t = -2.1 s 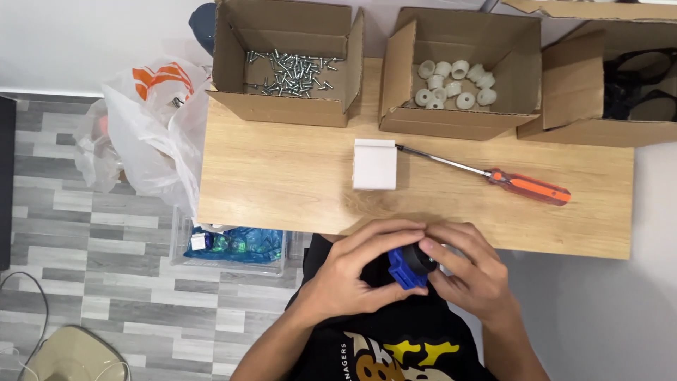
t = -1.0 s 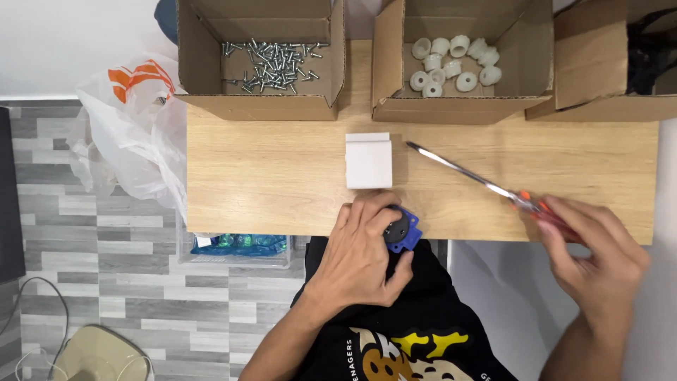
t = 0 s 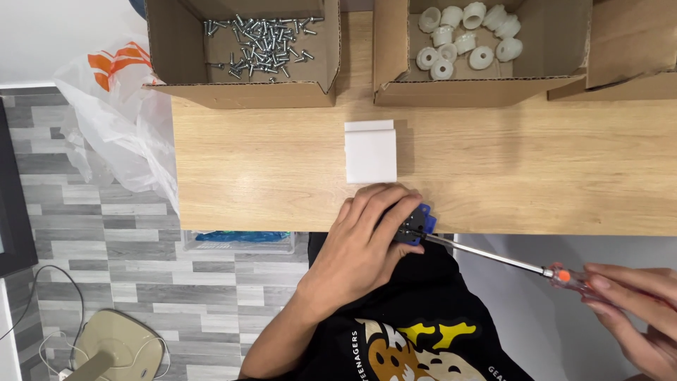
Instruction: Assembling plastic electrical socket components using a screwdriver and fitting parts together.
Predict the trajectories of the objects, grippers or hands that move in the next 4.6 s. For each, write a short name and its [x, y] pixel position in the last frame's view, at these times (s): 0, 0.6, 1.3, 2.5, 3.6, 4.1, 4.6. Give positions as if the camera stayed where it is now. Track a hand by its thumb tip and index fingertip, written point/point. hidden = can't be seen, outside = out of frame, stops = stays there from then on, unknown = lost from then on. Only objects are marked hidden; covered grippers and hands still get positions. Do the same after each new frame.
orange-handled screwdriver: [551, 273] [554, 274] [572, 275] [548, 273] [551, 267] [544, 262] [535, 270]
right hand: [593, 303]/[593, 277] [599, 305]/[601, 279] [616, 306]/[627, 289] [598, 309]/[600, 281] [597, 295]/[599, 274] [602, 275]/[580, 258] [572, 291]/[561, 269]

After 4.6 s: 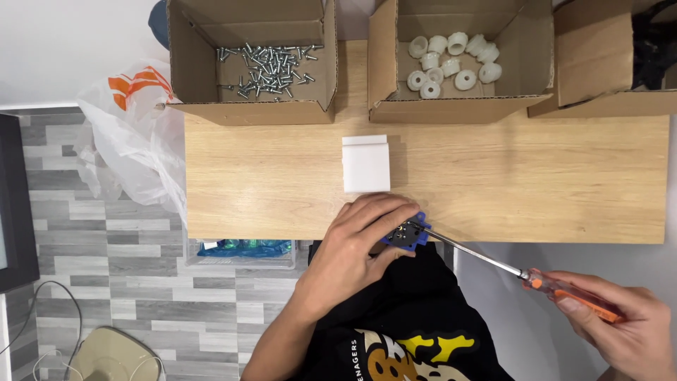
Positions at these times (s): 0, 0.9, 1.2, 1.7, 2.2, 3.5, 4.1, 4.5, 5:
blue and black socket insert: [406, 231] [394, 253] [389, 251] [428, 251] [436, 254] [341, 302] [269, 184] outside hidden
orange-handled screwdriver: [526, 276] [513, 209] [497, 184] stops
white plastic socket housing: [366, 164] [366, 164] [366, 164] [366, 164] [366, 164] [366, 164] [366, 164] [366, 164] [380, 170]
left hand: [415, 249]/[417, 207] [410, 272]/[379, 232] [404, 269]/[378, 225] [427, 250]/[440, 237] [436, 280]/[419, 255] [332, 332]/[338, 323] [314, 213]/[256, 147] unknown
right hand: [562, 296]/[550, 275] [533, 234]/[548, 215] [513, 208]/[534, 185] [428, 267]/[439, 225] [462, 265]/[454, 222] [372, 315]/[362, 268] [373, 231]/[375, 198] [375, 224]/[375, 190] [381, 216]/[393, 190]

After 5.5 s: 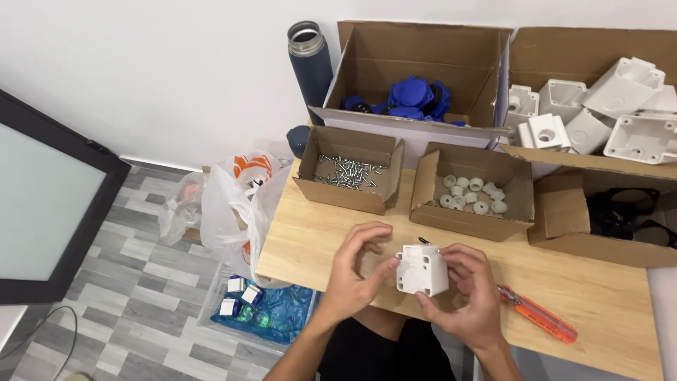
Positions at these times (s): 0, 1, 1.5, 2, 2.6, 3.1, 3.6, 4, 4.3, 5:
white plastic socket housing: [421, 269] [420, 265] [415, 262] [394, 245] [391, 247] [394, 251] [409, 265] [417, 267] [419, 261] [436, 265]
left hand: [396, 260]/[393, 230] [405, 279]/[412, 243] [405, 279]/[402, 231] [403, 272]/[369, 237] [404, 273]/[366, 247] [406, 275]/[372, 243] [401, 276]/[410, 255] [403, 295]/[405, 238] [404, 284]/[401, 239] [389, 297]/[392, 254]
right hand: [418, 297]/[444, 256] [420, 286]/[433, 240] [418, 292]/[433, 240] [410, 288]/[412, 264] [406, 286]/[411, 263] [413, 286]/[415, 266] [414, 297]/[434, 247] [418, 289]/[437, 256] [418, 282]/[434, 258] [444, 295]/[472, 257]

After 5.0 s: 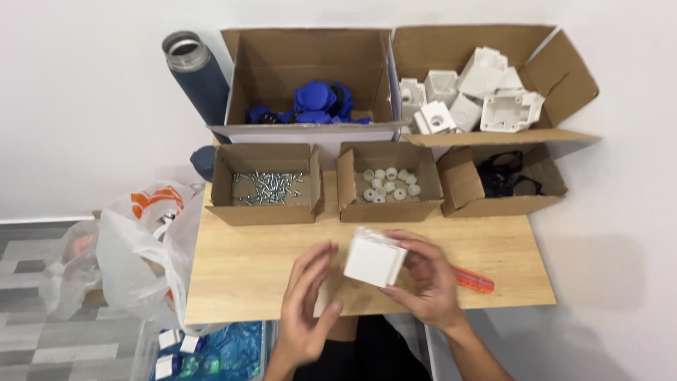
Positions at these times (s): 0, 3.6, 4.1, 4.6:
assembled blue and white socket: [191, 343] [193, 347] [206, 328] [222, 304]
left hand: [338, 304]/[331, 261] [203, 341]/[189, 332] [217, 333]/[202, 336] [213, 298]/[202, 297]

